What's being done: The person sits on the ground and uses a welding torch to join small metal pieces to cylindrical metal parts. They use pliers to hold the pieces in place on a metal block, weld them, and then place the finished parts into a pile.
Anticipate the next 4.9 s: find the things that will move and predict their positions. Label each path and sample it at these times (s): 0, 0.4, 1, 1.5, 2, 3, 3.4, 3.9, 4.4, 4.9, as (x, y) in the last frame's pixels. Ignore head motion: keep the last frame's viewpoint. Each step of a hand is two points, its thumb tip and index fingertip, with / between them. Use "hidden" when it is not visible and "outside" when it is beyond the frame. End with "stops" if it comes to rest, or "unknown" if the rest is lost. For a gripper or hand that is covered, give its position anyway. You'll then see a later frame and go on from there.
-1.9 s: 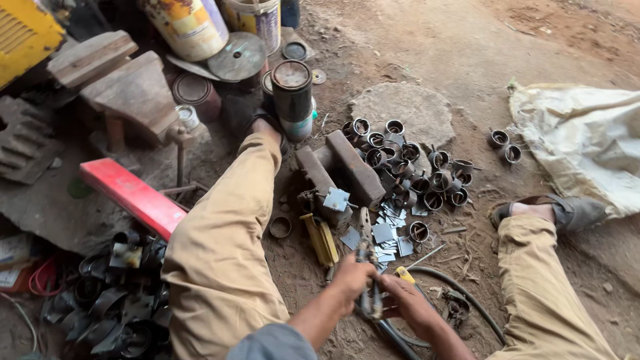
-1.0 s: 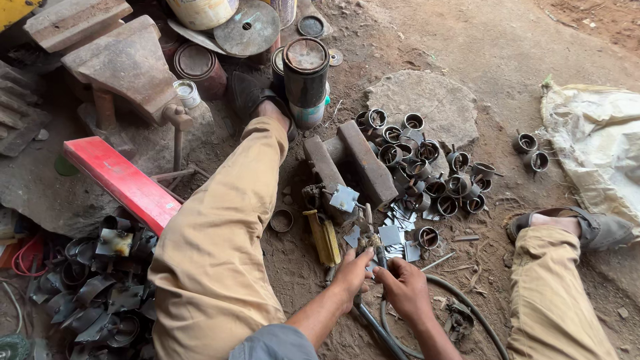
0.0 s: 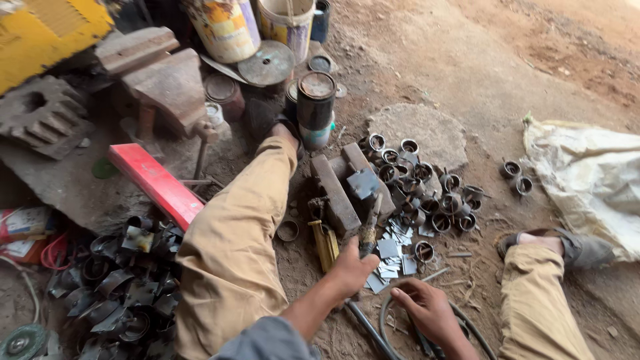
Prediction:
metal pliers: (367, 238) (209, 225) (113, 266) (99, 281) (307, 240) (311, 300) stops
metal ring with welded square plate: (363, 185) (193, 147) (86, 235) hidden hidden hidden hidden hidden hidden hidden
metal ring with cross pin: hidden hidden hidden hidden hidden hidden hidden (425, 192) (398, 217) (359, 222)
left hand: (371, 263)/(353, 238) (214, 282)/(225, 240) (112, 278)/(123, 255) (85, 302)/(110, 278) (319, 269)/(325, 258) (369, 236)/(373, 223) (364, 210)/(366, 198) (357, 205)/(361, 196) (357, 200)/(362, 189) (328, 168)/(335, 160)
right hand: (395, 293)/(393, 288) (393, 275)/(392, 272) (373, 289)/(377, 286) (379, 296)/(376, 291) (391, 300)/(391, 293) (389, 285)/(392, 284) (418, 206)/(421, 211) (421, 188)/(430, 184) (411, 216)/(409, 209) (370, 220)/(368, 213)

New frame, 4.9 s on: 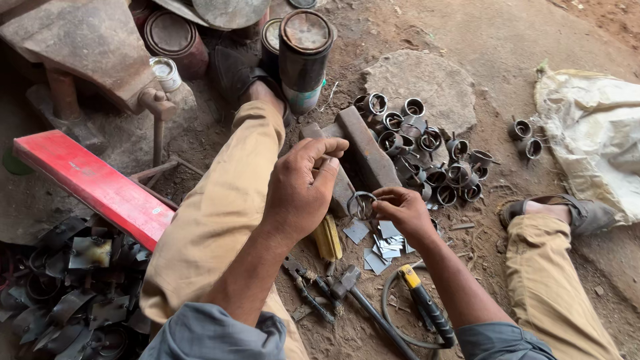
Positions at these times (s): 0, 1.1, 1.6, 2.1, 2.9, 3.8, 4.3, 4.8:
metal ring with cross pin: (362, 206) (349, 193) stops
small square metal plate: (389, 229) (389, 229) (389, 229) (389, 229) (389, 229) (388, 232) (374, 200) (345, 188)
left hand: (334, 159)/(343, 146) (338, 165)/(343, 149) (342, 173)/(348, 157) (356, 214)/(354, 174) (344, 210)/(355, 165) (331, 199)/(331, 171) (329, 192)/(327, 167) (337, 193)/(332, 166)
right hand: (375, 203)/(372, 193) (347, 209)/(356, 177) (380, 235)/(393, 197) (405, 308)/(405, 267) (396, 308)/(394, 273) (379, 239)/(392, 228) (368, 214)/(375, 203) (348, 209)/(350, 193)

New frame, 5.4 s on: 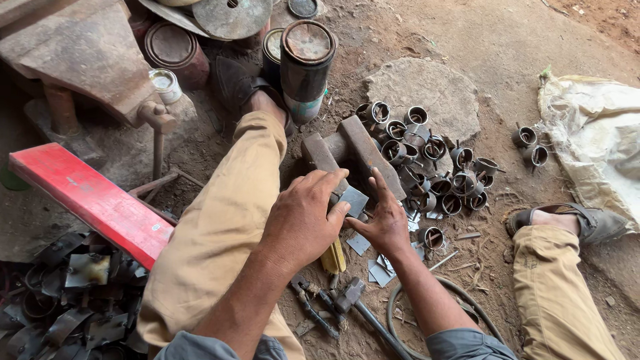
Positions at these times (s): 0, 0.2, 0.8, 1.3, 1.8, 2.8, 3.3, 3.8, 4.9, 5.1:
left hand: (346, 205)/(341, 169) (348, 206)/(343, 173) (348, 206)/(343, 174) (348, 206)/(343, 175) (348, 207)/(343, 174) (347, 207)/(342, 175) (319, 199)/(344, 183) (302, 192)/(326, 172) (334, 198)/(340, 180) (342, 212)/(342, 190)
right hand: (346, 224)/(377, 167) (346, 224)/(377, 169) (346, 220)/(375, 174) (345, 219)/(373, 174) (346, 216)/(374, 175) (345, 218)/(375, 173) (375, 300)/(383, 286) (344, 334)/(349, 325) (322, 328)/(330, 327) (325, 328)/(327, 331)

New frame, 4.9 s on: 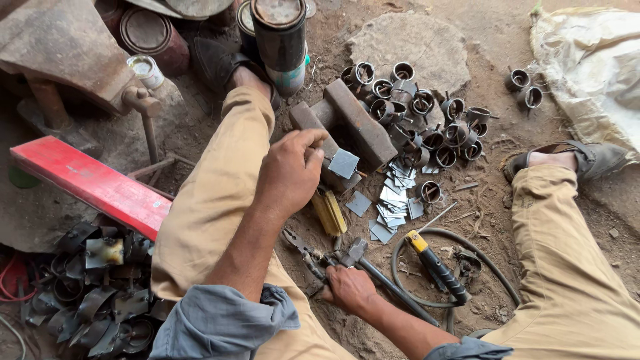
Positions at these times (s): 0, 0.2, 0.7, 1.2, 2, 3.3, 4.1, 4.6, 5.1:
metal pliers: (312, 258) (315, 262) (362, 226) (350, 228) (312, 194) (309, 194) (311, 191) (329, 187) (331, 188)
left hand: (319, 153)/(322, 136) (329, 167)/(329, 147) (380, 229)/(337, 214) (357, 241)/(346, 227) (344, 227)/(340, 218) (340, 229)/(339, 217) (340, 224)/(338, 207) (332, 207)/(315, 197) (323, 211)/(308, 193)
right hand: (330, 284)/(338, 282) (330, 281)/(334, 285) (376, 265)/(369, 272) (357, 272)/(368, 274) (349, 184)/(352, 163) (350, 185)/(351, 166) (362, 190)/(373, 156) (425, 239)/(434, 219) (415, 256)/(435, 227)

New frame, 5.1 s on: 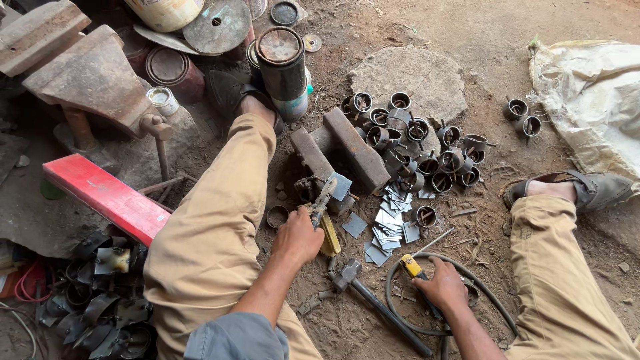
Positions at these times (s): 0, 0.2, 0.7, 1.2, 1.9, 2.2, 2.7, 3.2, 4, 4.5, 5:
yellow and black welding electrode holder: (424, 285) (424, 283) (423, 281) (447, 262) (398, 258) (399, 257) (399, 257) (398, 257) (399, 256) (414, 257) (400, 257)
right hand: (409, 281)/(430, 252) (409, 282)/(431, 255) (412, 288)/(419, 276) (446, 254)/(435, 250) (376, 257)/(389, 254) (375, 257)/(390, 253) (376, 257)/(389, 252) (376, 256)/(389, 254) (376, 257)/(390, 254) (390, 249)/(404, 251) (378, 257)/(391, 256)

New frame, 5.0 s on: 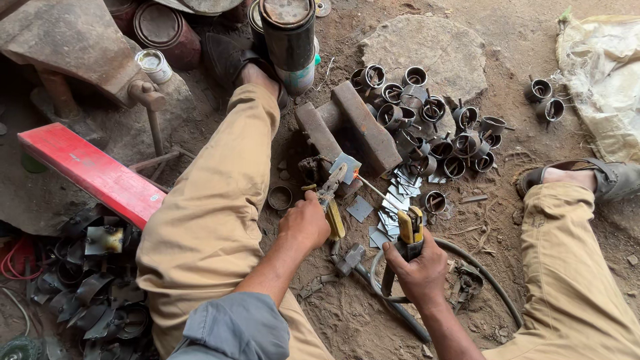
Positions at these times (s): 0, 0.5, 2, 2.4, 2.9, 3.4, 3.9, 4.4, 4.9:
yellow and black welding electrode holder: (410, 244) (410, 244) (411, 242) (431, 242) (413, 245) (409, 245) (434, 248) (434, 222) (416, 220)
right hand: (388, 244)/(400, 243) (387, 245)/(401, 241) (387, 244)/(400, 241) (402, 240)/(418, 243) (388, 245)/(401, 244) (385, 246)/(398, 240) (406, 245)/(423, 249) (402, 231)/(421, 221) (387, 225)/(403, 223)

